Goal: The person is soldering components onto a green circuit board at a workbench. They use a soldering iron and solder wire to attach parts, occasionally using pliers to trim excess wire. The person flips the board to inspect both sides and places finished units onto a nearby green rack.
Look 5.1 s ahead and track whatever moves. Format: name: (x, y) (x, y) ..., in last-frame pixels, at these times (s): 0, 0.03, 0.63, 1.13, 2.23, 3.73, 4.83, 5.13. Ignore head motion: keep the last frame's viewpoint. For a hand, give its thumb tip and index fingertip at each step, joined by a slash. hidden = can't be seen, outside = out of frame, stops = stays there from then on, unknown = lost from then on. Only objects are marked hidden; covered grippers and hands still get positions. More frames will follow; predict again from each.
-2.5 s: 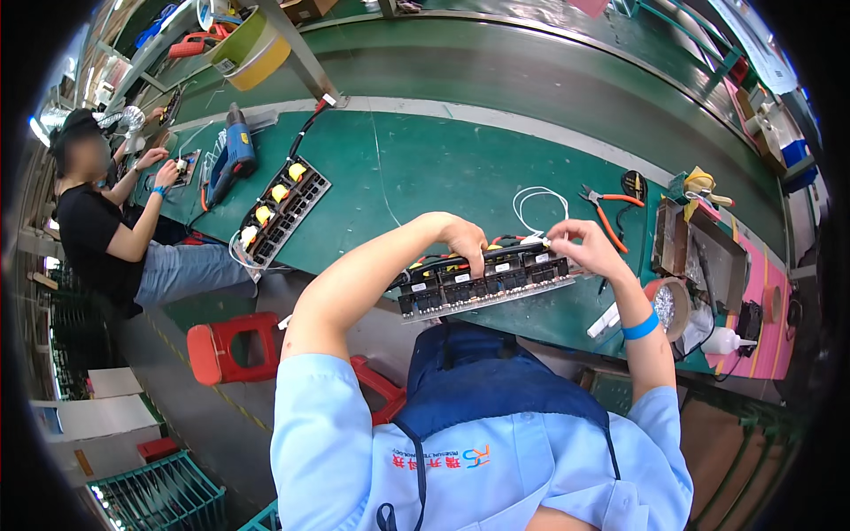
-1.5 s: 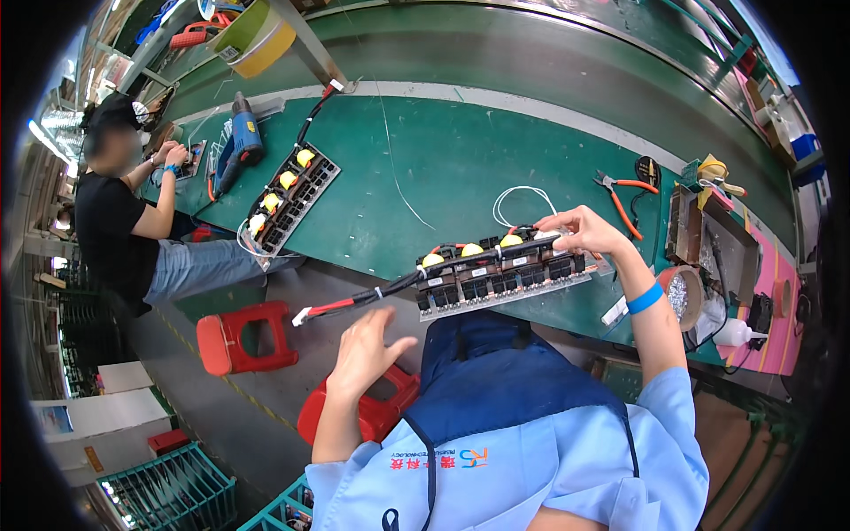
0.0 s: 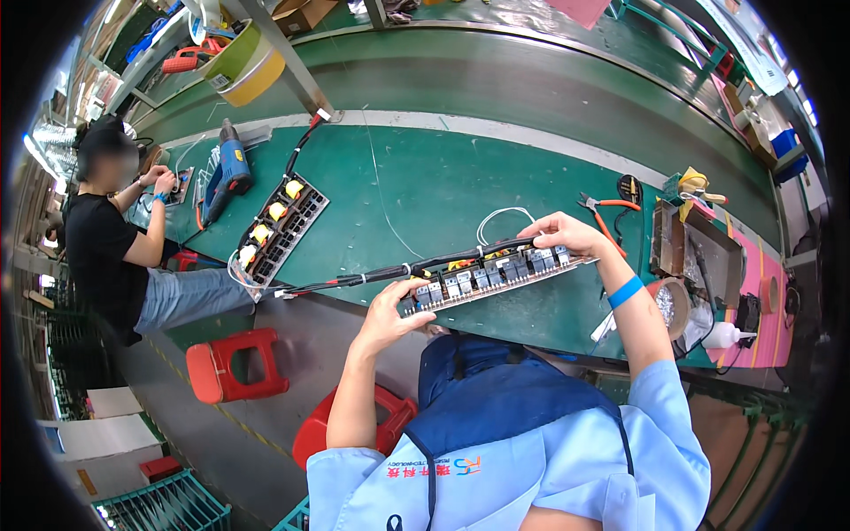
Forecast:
circuit board with yellow transformers and cables: (486, 276) (487, 276) (503, 278) (508, 279) (500, 269) (492, 253) (501, 276) (498, 287)
soldering iron: (701, 268) (701, 268) (701, 268) (701, 268) (718, 262) (526, 324) (616, 268) (618, 277)
left hand: (433, 318)/(426, 282) (433, 319)/(426, 283) (452, 322)/(453, 280) (452, 326)/(452, 287) (443, 318)/(450, 272) (435, 296)/(446, 257) (442, 322)/(448, 274) (512, 327)/(518, 272)
right hand: (535, 246)/(522, 239) (535, 246)/(521, 239) (536, 252)/(522, 242) (652, 255)/(644, 245) (732, 286)/(723, 268) (510, 338)/(505, 331) (581, 275)/(593, 262) (582, 292)/(595, 280)

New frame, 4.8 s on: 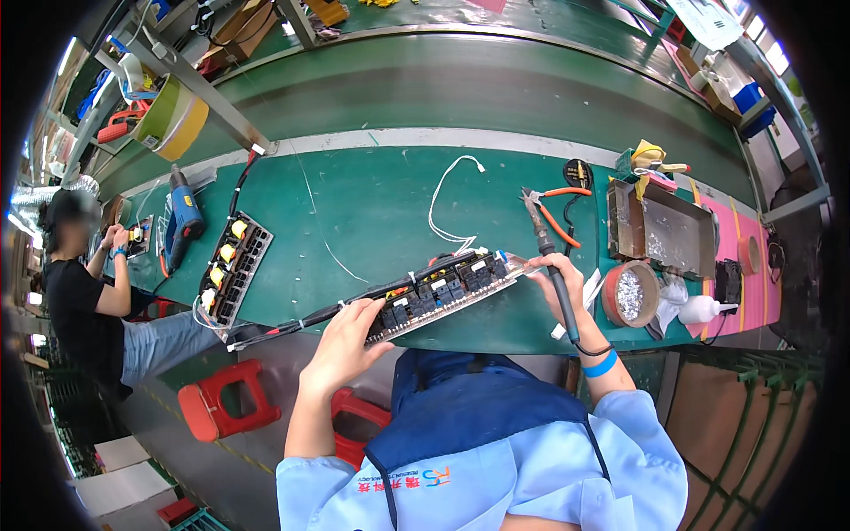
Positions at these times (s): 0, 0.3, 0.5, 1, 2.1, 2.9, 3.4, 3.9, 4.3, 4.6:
circuit board with yellow transformers and cables: (438, 292) (438, 304) (437, 308) (438, 306) (430, 280) (434, 285) (437, 299) (441, 296) (437, 292) (448, 308)
soldering iron: (554, 272) (557, 282) (557, 289) (558, 286) (549, 319) (601, 274) (558, 277) (582, 282) (584, 275) (570, 290)
left hand: (386, 346)/(383, 300) (457, 342)/(454, 287) (459, 339)/(462, 288) (457, 333)/(469, 286) (445, 294)/(456, 254) (445, 304)/(459, 263) (454, 326)/(465, 280) (477, 318)/(492, 266) (474, 311)/(489, 263) (444, 309)/(447, 262)
right hand: (528, 276)/(538, 261) (532, 294)/(543, 280) (531, 305)/(545, 292) (529, 304)/(544, 289) (530, 335)/(532, 323) (589, 299)/(603, 271) (529, 298)/(542, 277) (554, 305)/(568, 275) (556, 293)/(567, 269) (534, 309)/(553, 292)

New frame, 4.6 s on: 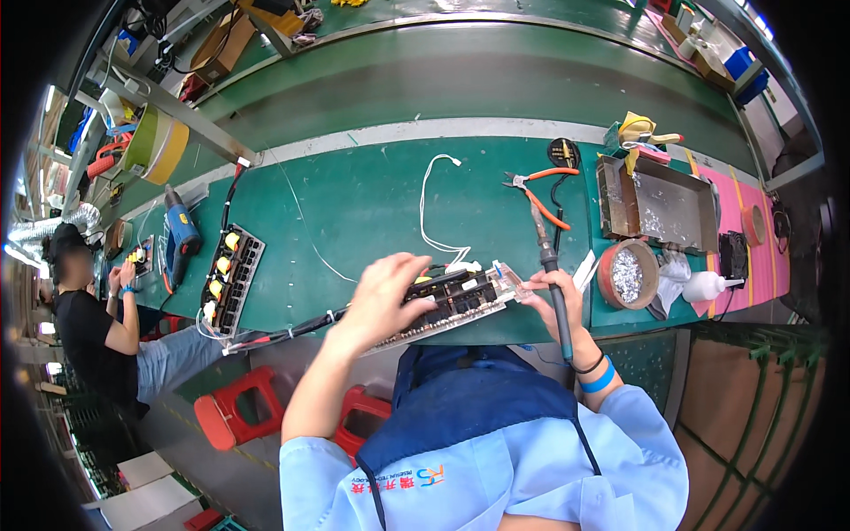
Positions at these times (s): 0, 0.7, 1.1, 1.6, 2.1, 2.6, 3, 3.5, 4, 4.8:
circuit board with yellow transformers and cables: (432, 303) (440, 329) stops
soldering iron: (554, 276) (668, 292) (676, 250) (664, 244) stops
left hand: (427, 305)/(426, 257) (401, 371)/(405, 334) (386, 378)/(380, 335) (386, 372)/(382, 337) (402, 382)/(378, 342) (393, 366)/(381, 342) (418, 382)/(409, 363) (387, 391)/(371, 343) (372, 388)/(368, 344) (363, 375)/(368, 342)
right hand: (523, 297)/(541, 279) (668, 284)/(674, 282) (697, 285)/(685, 270) (681, 279)/(669, 268) (681, 274)/(669, 260) (469, 299)/(472, 282) (434, 379)/(427, 378) (467, 351)/(458, 344) (518, 326)/(515, 311) (505, 290)/(499, 279)

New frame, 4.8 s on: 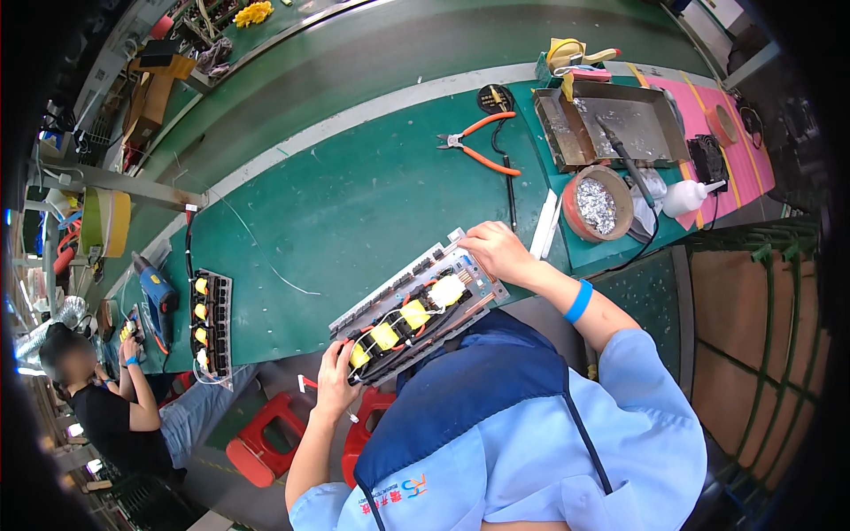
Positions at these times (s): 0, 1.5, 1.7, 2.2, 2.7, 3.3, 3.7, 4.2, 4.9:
orange-handled cutting pliers: (478, 141) (473, 136) (480, 206) (499, 231) stops
right hand: (473, 254)/(463, 245) (493, 148)/(486, 124) (509, 211)/(491, 187) (521, 232)/(503, 210) (521, 235)/(502, 214) (522, 242)/(509, 221) (522, 245)/(510, 225) (523, 245)/(511, 226) (513, 252)/(517, 228)

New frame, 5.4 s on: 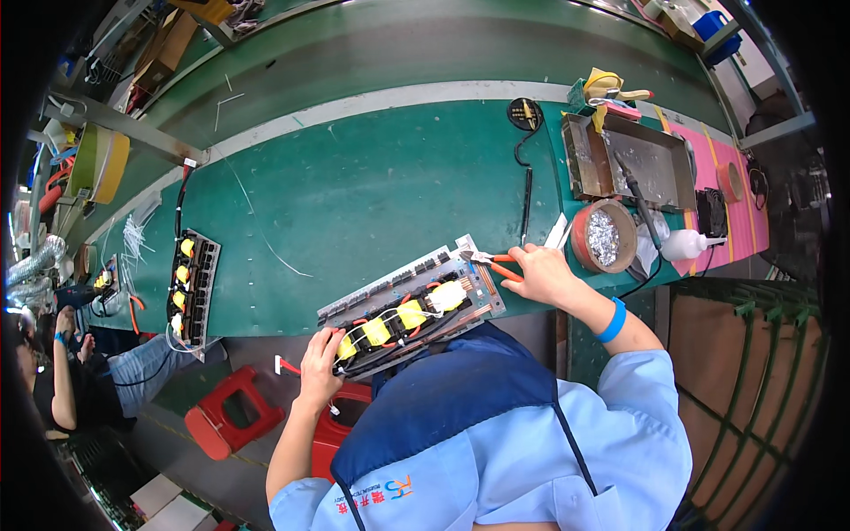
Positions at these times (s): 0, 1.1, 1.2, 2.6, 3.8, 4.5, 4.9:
orange-handled cutting pliers: (498, 262) (499, 273) (499, 273) (506, 258) (502, 270) (529, 192) (522, 171)
right hand: (507, 285)/(518, 259) (498, 298)/(517, 274) (498, 298)/(517, 274) (514, 276)/(520, 250) (504, 291)/(520, 278) (527, 213)/(545, 181) (525, 196)/(530, 163)

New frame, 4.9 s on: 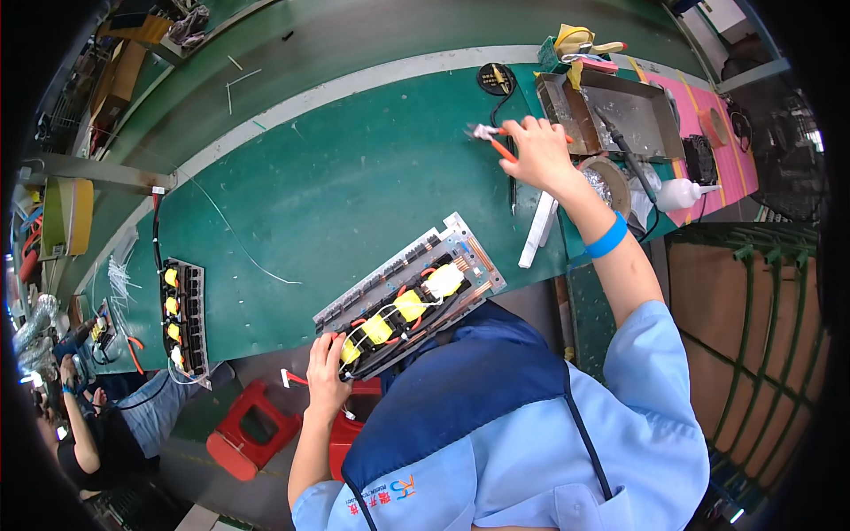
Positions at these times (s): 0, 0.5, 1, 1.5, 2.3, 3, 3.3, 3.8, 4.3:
circuit board with yellow transformers and cables: (409, 300) (409, 300) (402, 305) (401, 302) (386, 307) (427, 307) (427, 296) (431, 285) (418, 282)
orange-handled cutting pliers: (501, 138) (442, 138) stops
left hand: (345, 372)/(342, 338) (343, 372)/(341, 336) (342, 367)/(329, 322) (336, 369)/(323, 322) (308, 392)/(301, 371) (313, 350)/(336, 326) (290, 356)/(320, 332) (300, 329)/(326, 309) (309, 330)/(319, 308)
right hand: (508, 164)/(507, 130) (427, 180)/(422, 158) (473, 247)/(450, 237) (499, 256)/(488, 251) (532, 255)/(525, 253) (539, 220)/(524, 220) (528, 195)/(506, 188) (526, 208)/(505, 206) (521, 211)/(502, 208)

